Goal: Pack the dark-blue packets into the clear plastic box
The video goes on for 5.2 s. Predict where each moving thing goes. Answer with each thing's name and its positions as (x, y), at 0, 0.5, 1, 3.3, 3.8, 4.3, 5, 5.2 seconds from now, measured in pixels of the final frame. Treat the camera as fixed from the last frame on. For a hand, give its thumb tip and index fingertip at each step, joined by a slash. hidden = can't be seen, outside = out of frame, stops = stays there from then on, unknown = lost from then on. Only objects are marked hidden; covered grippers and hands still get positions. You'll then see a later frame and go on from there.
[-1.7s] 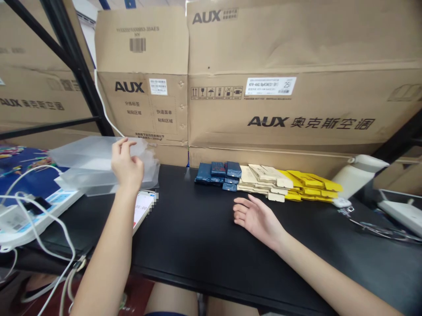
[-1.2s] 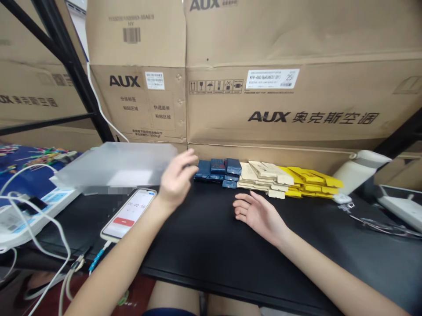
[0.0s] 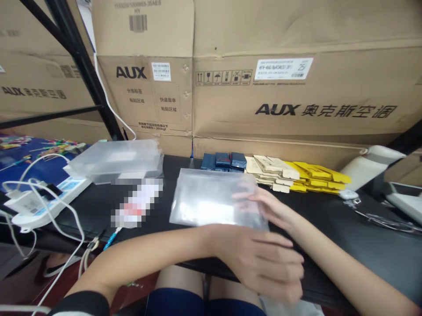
clear plastic box: (215, 200) (247, 198) (245, 204) (236, 216) (234, 214) (235, 216) (233, 214) (230, 211)
clear plastic box: (115, 161) (115, 161) (115, 161) hidden (138, 153) stops
dark-blue packet: (208, 160) (208, 160) (209, 161) (186, 162) (186, 162) (186, 162) (186, 162) (190, 163)
left hand: (288, 292)/(290, 285) (213, 165)/(208, 159) (203, 157)/(202, 161) unknown
right hand: (245, 197)/(238, 187) (274, 195)/(267, 187) (273, 199)/(264, 191) (260, 201)/(250, 198) (260, 201)/(250, 198) (260, 200)/(250, 198) (258, 200)/(250, 198) (257, 199)/(254, 199)

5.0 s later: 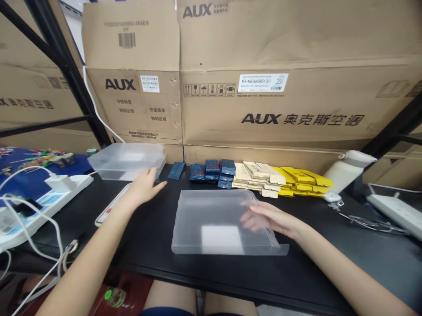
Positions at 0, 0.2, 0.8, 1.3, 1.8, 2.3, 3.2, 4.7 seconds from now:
clear plastic box: (223, 223) (220, 220) (219, 223) (222, 224) (220, 227) (217, 221) (216, 218) (212, 218)
dark-blue packet: (176, 171) (181, 171) (177, 161) (227, 196) (238, 201) (264, 192) (268, 211) (270, 202)
left hand: (164, 182)/(157, 172) (183, 176)/(183, 170) (179, 167)/(173, 155) (219, 203)/(221, 185) (224, 218)/(227, 191) (210, 204)/(202, 196) (207, 200)/(201, 192) (204, 194)/(198, 192)
right hand: (247, 207)/(240, 205) (245, 206)/(243, 206) (243, 207)/(250, 201) (253, 196)/(255, 192) (247, 211)/(253, 203) (266, 189)/(258, 189) (262, 207)/(259, 207) (266, 211)/(258, 200)

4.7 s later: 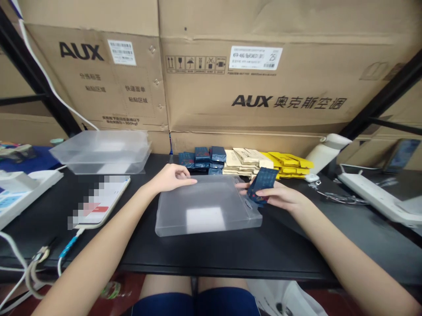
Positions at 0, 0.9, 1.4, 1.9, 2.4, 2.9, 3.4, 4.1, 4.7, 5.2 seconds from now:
clear plastic box: (204, 205) (206, 206) (207, 206) (208, 207) (210, 207) (211, 207) (215, 210) (231, 206) (250, 225) (254, 230)
dark-blue packet: (262, 186) (258, 189) (259, 205) (253, 201) (250, 203) (249, 207) (235, 210) (238, 209) (215, 205) (209, 209)
left hand: (196, 183)/(189, 181) (197, 183)/(189, 182) (197, 184)/(190, 182) (197, 182)/(190, 181) (199, 183)/(191, 182) (200, 181)/(192, 180) (196, 166)/(191, 173) (201, 185)/(199, 168) (217, 182)/(216, 177) (221, 193)/(219, 175)
right hand: (257, 194)/(250, 184) (250, 182)/(245, 188) (250, 198)/(238, 193) (246, 191)/(237, 185) (244, 191)/(236, 186) (244, 193)/(235, 198) (232, 192)/(225, 196) (236, 189)/(229, 193) (226, 200)/(221, 196) (221, 207)/(225, 184)

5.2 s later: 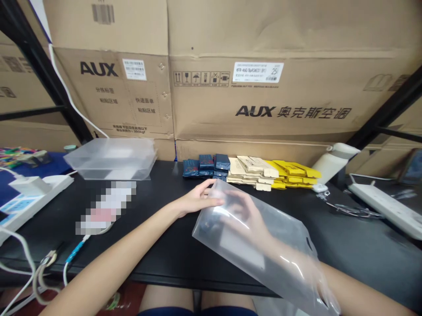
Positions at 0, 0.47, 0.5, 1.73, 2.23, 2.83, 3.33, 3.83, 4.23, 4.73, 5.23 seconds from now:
clear plastic box: (258, 241) (258, 240) (258, 240) (228, 215) (228, 215) (228, 215) (228, 215) (228, 215) (228, 218) (228, 217) (225, 209)
dark-blue packet: (212, 218) (207, 218) (207, 219) (187, 213) (187, 213) (187, 213) (187, 213) (187, 213) (186, 211) (185, 211) (184, 207)
dark-blue packet: (191, 164) (191, 164) (191, 164) (191, 164) (190, 164) (196, 169) (223, 189) (234, 189) (235, 189) (238, 188) (256, 180)
left hand: (224, 201)/(222, 182) (223, 199)/(221, 187) (223, 199)/(220, 188) (189, 166)/(192, 174) (184, 163)/(189, 171) (179, 157)/(176, 174) (209, 182)/(201, 193) (196, 165)/(199, 175) (201, 184)/(200, 183) (202, 187)/(202, 186) (199, 182)/(198, 181)
right hand: (224, 215)/(228, 192) (222, 246)/(210, 225) (222, 246)/(210, 225) (269, 188)/(275, 188) (268, 189)/(274, 187) (279, 180)/(280, 182) (251, 191)/(248, 183) (248, 192)/(249, 188) (249, 191)/(250, 187) (253, 185)/(255, 177) (270, 175)/(271, 172)

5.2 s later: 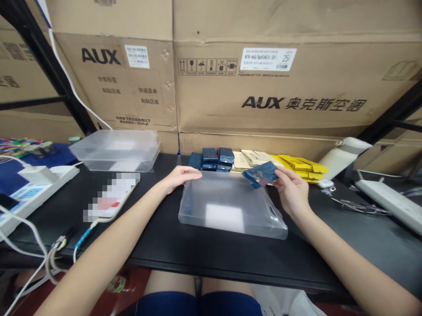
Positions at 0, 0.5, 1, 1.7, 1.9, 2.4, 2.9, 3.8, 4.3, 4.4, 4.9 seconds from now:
clear plastic box: (228, 204) (230, 190) (229, 190) (228, 190) (225, 191) (228, 189) (225, 197) (217, 206) (219, 206) (219, 206) (217, 199)
dark-blue packet: (187, 200) (184, 194) (185, 195) (185, 194) (185, 195) (187, 196) (186, 201) (177, 204) (179, 207) (179, 207) (179, 203)
dark-blue packet: (261, 175) (286, 182) (283, 184) (282, 183) (276, 186) (279, 185) (277, 187) (269, 198) (269, 206) (270, 205) (286, 221)
left hand: (202, 177)/(202, 176) (197, 168)/(196, 166) (196, 169)/(196, 167) (197, 170)/(196, 168) (196, 170)/(195, 168) (198, 172)/(195, 171) (198, 174)/(196, 174) (197, 174)/(191, 180) (202, 185)/(202, 181) (202, 186)/(202, 180) (199, 182)/(198, 176)
right hand: (275, 170)/(276, 168) (292, 165)/(292, 165) (282, 167)/(283, 167) (284, 168)/(285, 168) (282, 170)/(282, 169) (279, 171)/(279, 171) (281, 170)/(280, 169) (264, 180)/(261, 180) (257, 186)/(255, 184) (259, 184)/(257, 181) (257, 197)/(255, 197)

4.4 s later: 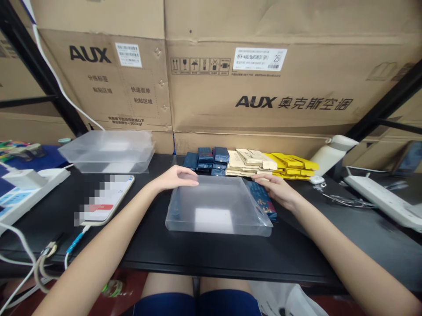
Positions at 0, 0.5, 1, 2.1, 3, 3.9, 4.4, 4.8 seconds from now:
clear plastic box: (215, 205) (212, 198) (212, 199) (214, 201) (215, 204) (222, 206) (227, 203) (233, 202)
dark-blue packet: (175, 206) (175, 202) (174, 202) (174, 203) (174, 205) (180, 208) (185, 205) (191, 204)
dark-blue packet: (264, 202) (280, 216) (286, 219) (274, 218) (256, 211) (248, 211) (246, 203) (238, 199)
left hand: (198, 186)/(198, 179) (195, 181)/(193, 175) (195, 182)/(194, 176) (197, 183)/(196, 177) (197, 184)/(197, 178) (203, 186)/(201, 179) (201, 176)/(189, 176) (199, 190)/(203, 175)
right hand: (254, 181)/(252, 179) (251, 194)/(250, 195) (252, 197)/(240, 191) (250, 196)/(243, 197) (250, 210)/(233, 188) (242, 201)/(235, 198) (244, 206)/(231, 189) (244, 200)/(237, 192)

